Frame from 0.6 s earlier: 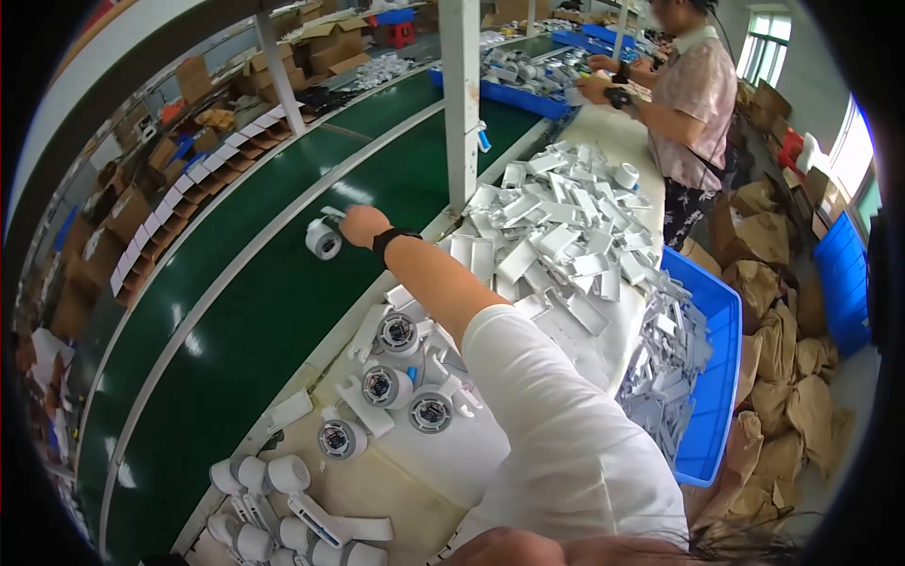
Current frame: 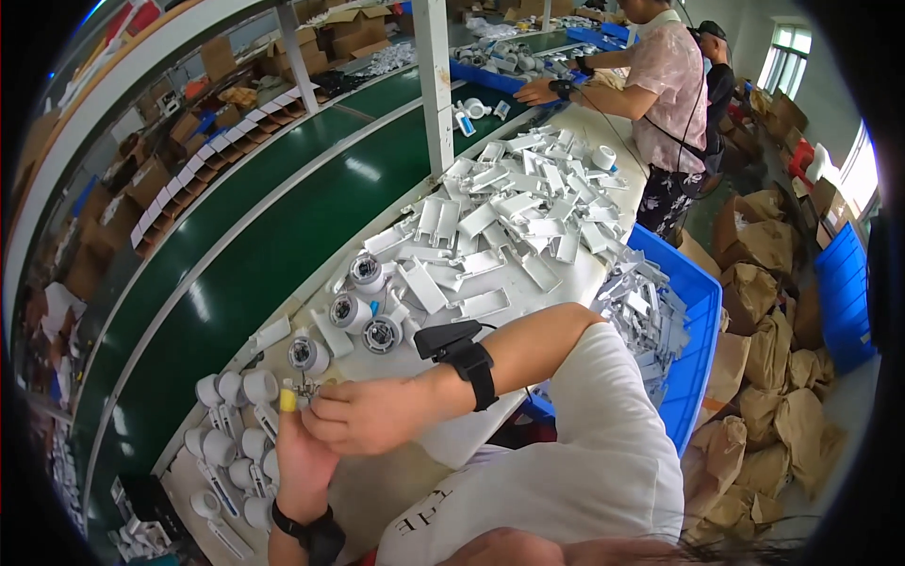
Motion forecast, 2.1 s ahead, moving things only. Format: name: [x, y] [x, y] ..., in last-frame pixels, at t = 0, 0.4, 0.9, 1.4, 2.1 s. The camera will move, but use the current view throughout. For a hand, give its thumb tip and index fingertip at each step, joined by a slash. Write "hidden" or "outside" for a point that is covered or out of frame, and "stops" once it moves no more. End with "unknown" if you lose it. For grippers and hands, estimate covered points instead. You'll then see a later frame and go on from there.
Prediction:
white round-headed device with blue battery in handle: [305, 392] [348, 432] [369, 393] [366, 385] [362, 384]
left hand: [284, 396]/[317, 380] [325, 417]/[361, 417] [346, 413]/[355, 404] [356, 414]/[355, 403] [366, 410]/[361, 404]
right hand: [351, 435]/[332, 424] [394, 409]/[345, 355] [409, 391]/[367, 336] [402, 377]/[364, 332] [394, 381]/[344, 340]

